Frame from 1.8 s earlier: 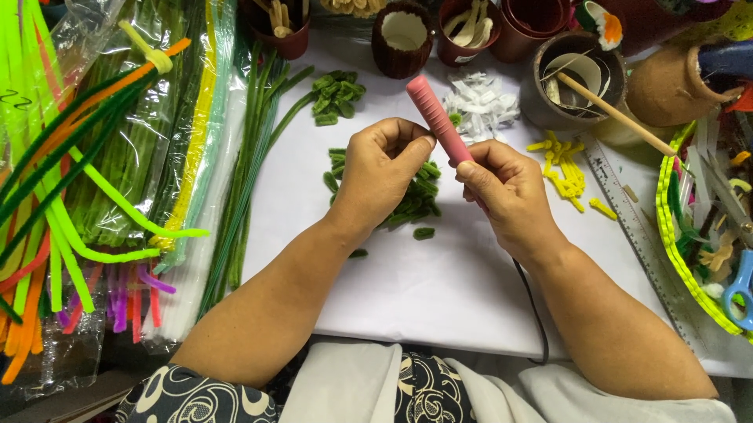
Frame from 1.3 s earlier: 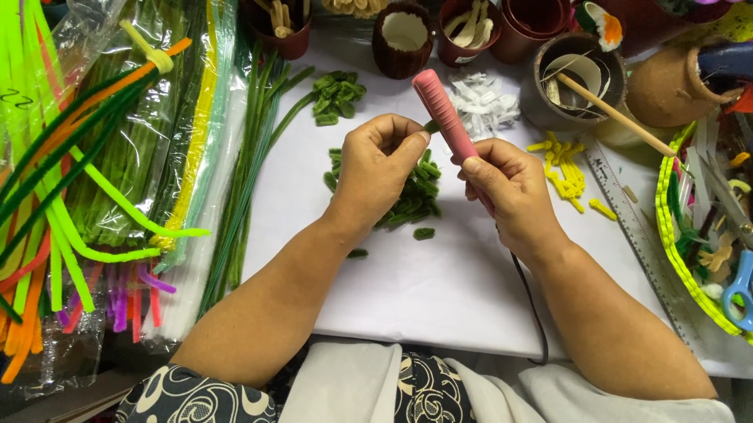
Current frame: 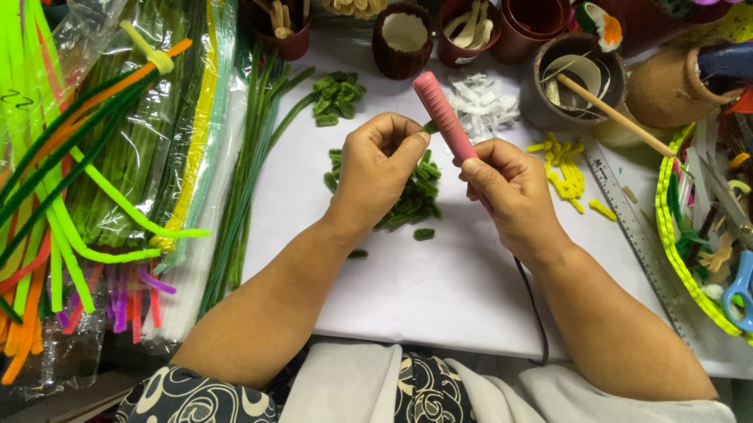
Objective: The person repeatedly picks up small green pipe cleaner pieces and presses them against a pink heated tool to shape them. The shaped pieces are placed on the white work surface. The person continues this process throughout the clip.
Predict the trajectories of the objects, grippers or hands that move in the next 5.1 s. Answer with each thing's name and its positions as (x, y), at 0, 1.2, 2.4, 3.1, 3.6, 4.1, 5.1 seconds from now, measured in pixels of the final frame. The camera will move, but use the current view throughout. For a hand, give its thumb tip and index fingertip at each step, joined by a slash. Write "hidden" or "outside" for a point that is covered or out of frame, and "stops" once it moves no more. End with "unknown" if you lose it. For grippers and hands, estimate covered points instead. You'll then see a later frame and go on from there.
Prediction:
pink mini hair straightener: (454, 134) (477, 125) (464, 130) stops
right hand: (467, 163)/(461, 165) (486, 147)/(472, 149) (472, 154)/(465, 159) stops

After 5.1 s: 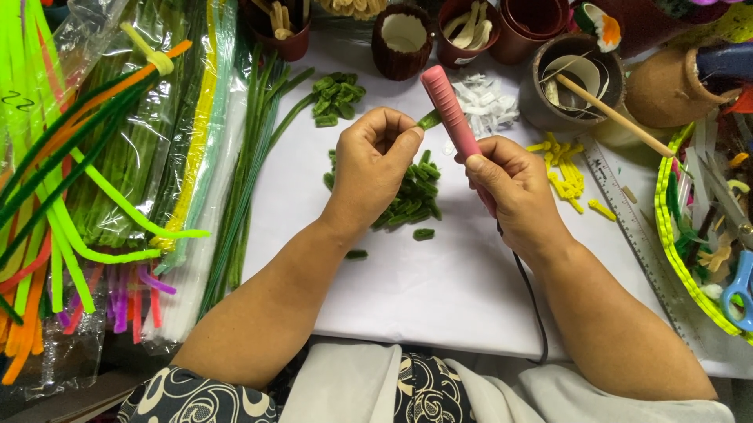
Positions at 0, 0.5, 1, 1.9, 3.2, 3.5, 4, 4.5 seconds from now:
pink mini hair straightener: (461, 133) (466, 130) (456, 136) (456, 136) (495, 116) (496, 115) (492, 117) (483, 120)
left hand: (417, 130)/(420, 136) (414, 127)/(417, 132) (417, 131)/(420, 136) (416, 127)/(419, 133) (307, 81)/(310, 78) (397, 128)/(387, 130) (399, 175)/(409, 163) (411, 147)/(408, 141)
right hand: (471, 158)/(464, 160) (476, 156)/(465, 155) (465, 161)/(459, 163) (465, 161)/(459, 163) (504, 131)/(478, 140) (506, 128)/(480, 134) (500, 129)/(476, 138) (495, 133)/(462, 145)

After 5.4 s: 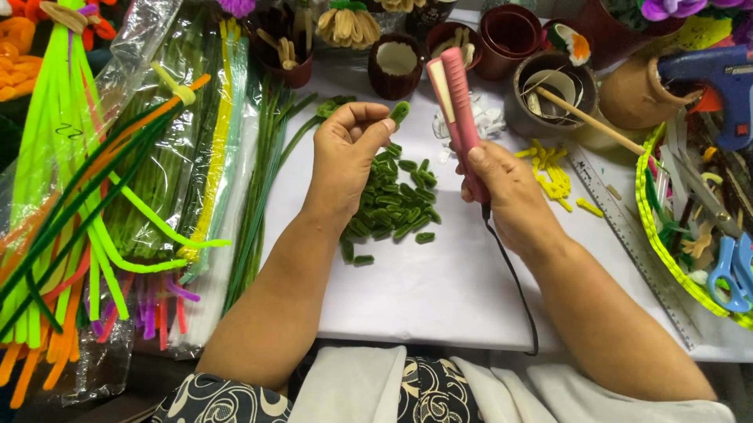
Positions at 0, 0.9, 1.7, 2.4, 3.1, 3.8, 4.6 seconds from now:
pink mini hair straightener: (465, 126) (449, 152) (439, 160) stops
small green pipe cleaner piece: (399, 113) (421, 134) hidden hidden (419, 136) stops
left hand: (392, 120)/(388, 109) (412, 143)/(399, 108) (411, 145)/(398, 108) (408, 147)/(396, 108) (413, 139)/(416, 143) stops
right hand: (475, 149)/(459, 150) (461, 175)/(448, 185) (452, 182)/(445, 189) (453, 183)/(446, 190) (456, 179)/(450, 184) stops

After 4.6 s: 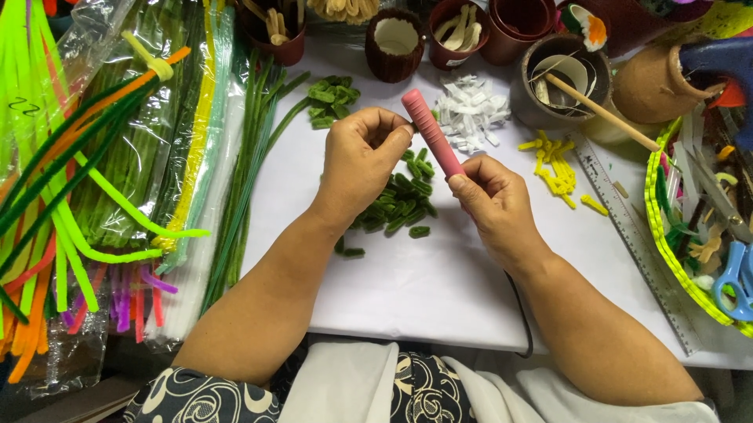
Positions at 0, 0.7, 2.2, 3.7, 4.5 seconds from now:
pink mini hair straightener: (442, 149) (442, 149) (442, 150) (462, 133) (456, 135)
small green pipe cleaner piece: (414, 126) (414, 126) (414, 127) (422, 120) (432, 134)
right hand: (454, 174)/(451, 181) (452, 174)/(452, 182) (451, 176)/(451, 182) (477, 154)/(457, 168) (474, 162)/(460, 169)

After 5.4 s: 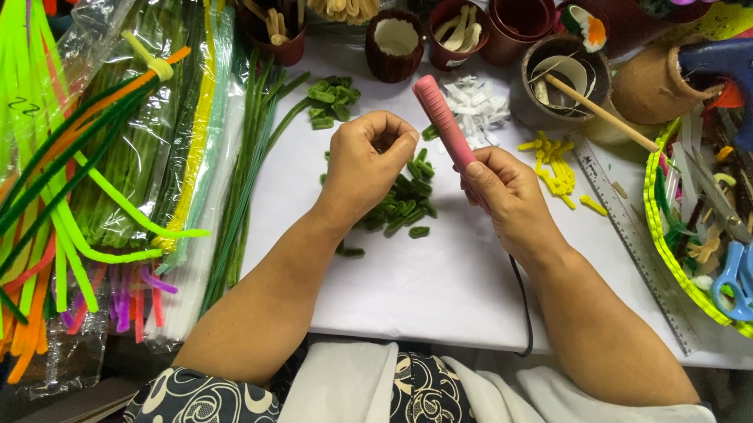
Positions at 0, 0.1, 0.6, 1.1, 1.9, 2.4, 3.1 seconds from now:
left hand: (413, 136)/(416, 141) (411, 134)/(414, 137) (426, 137)/(421, 133) (428, 134)/(422, 137) (431, 132)/(421, 137) (427, 129)/(421, 136) (423, 135)/(424, 138)

